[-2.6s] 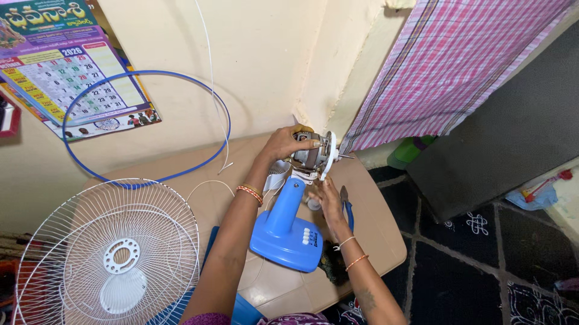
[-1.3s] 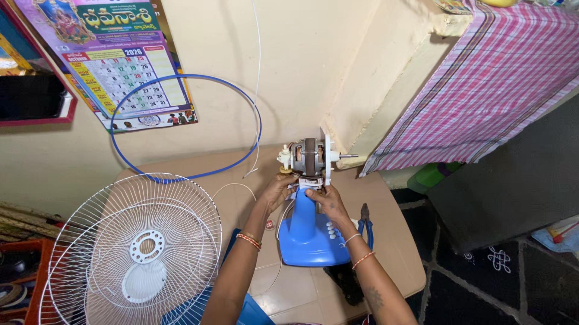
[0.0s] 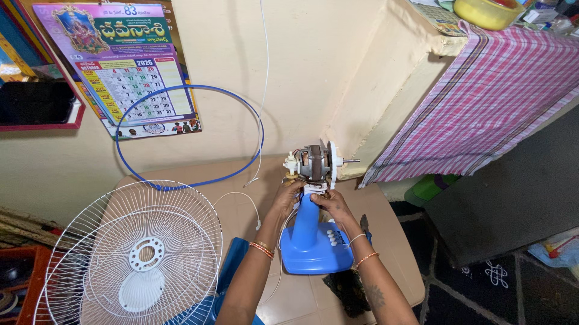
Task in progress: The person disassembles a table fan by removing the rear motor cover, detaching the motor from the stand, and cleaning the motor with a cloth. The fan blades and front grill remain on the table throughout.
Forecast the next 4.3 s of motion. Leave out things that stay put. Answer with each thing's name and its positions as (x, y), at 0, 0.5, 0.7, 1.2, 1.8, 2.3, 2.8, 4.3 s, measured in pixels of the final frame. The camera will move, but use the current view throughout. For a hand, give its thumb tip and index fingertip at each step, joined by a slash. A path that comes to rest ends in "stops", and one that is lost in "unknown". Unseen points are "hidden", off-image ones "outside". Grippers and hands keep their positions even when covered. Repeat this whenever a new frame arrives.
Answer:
left hand: (304, 182)/(306, 180) (307, 180)/(308, 171) (311, 180)/(315, 173) (313, 182)/(318, 177) (314, 183)/(316, 179) (314, 182)/(314, 177) (312, 180)/(315, 176) (307, 186)/(307, 177)

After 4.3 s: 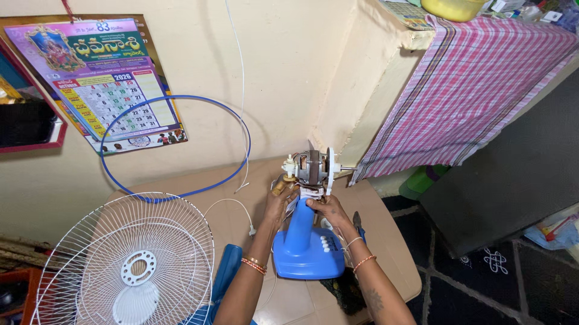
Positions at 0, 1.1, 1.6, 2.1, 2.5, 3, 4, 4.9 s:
blue table fan body with exposed motor: (303, 218) (307, 236) (309, 239) (310, 238) (310, 240) (318, 235) stops
left hand: (293, 186)/(294, 177) (297, 224)/(296, 198) (300, 207)/(305, 198) (299, 205)/(299, 199) (303, 211)/(296, 203) (299, 207)/(302, 202) (300, 211)/(303, 205) (300, 230)/(300, 199)
right hand: (308, 202)/(306, 199) (316, 239)/(319, 232) (317, 239)/(320, 238) (317, 239)/(318, 230) (322, 243)/(326, 240) (302, 236)/(292, 226) (309, 234)/(292, 228) (313, 234)/(301, 234)

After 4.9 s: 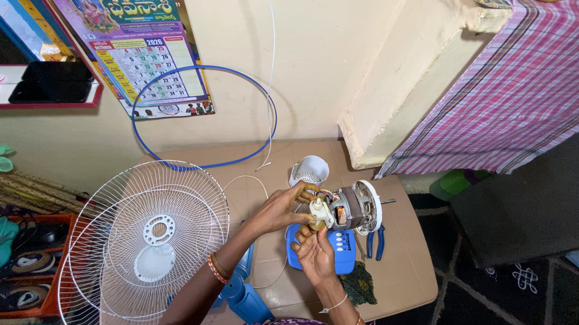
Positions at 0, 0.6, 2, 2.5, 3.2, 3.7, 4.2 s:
blue table fan body with exposed motor: (332, 229) (333, 231) (326, 230) (323, 235) stops
dark green cleaning cloth: (359, 284) (359, 284) (350, 285) (348, 284) (348, 281) (343, 286) (376, 274)
left hand: (311, 222)/(316, 190) (309, 222)/(314, 191) (310, 204)/(318, 182) (303, 229)/(312, 201) (309, 225)/(314, 203) (322, 229)/(317, 179) (325, 231)/(315, 192)
right hand: (326, 227)/(313, 225) (322, 227)/(312, 223) (348, 294)/(363, 274) (346, 293)/(360, 275) (355, 287)/(358, 280) (359, 290)/(351, 281) (385, 286)/(384, 283)

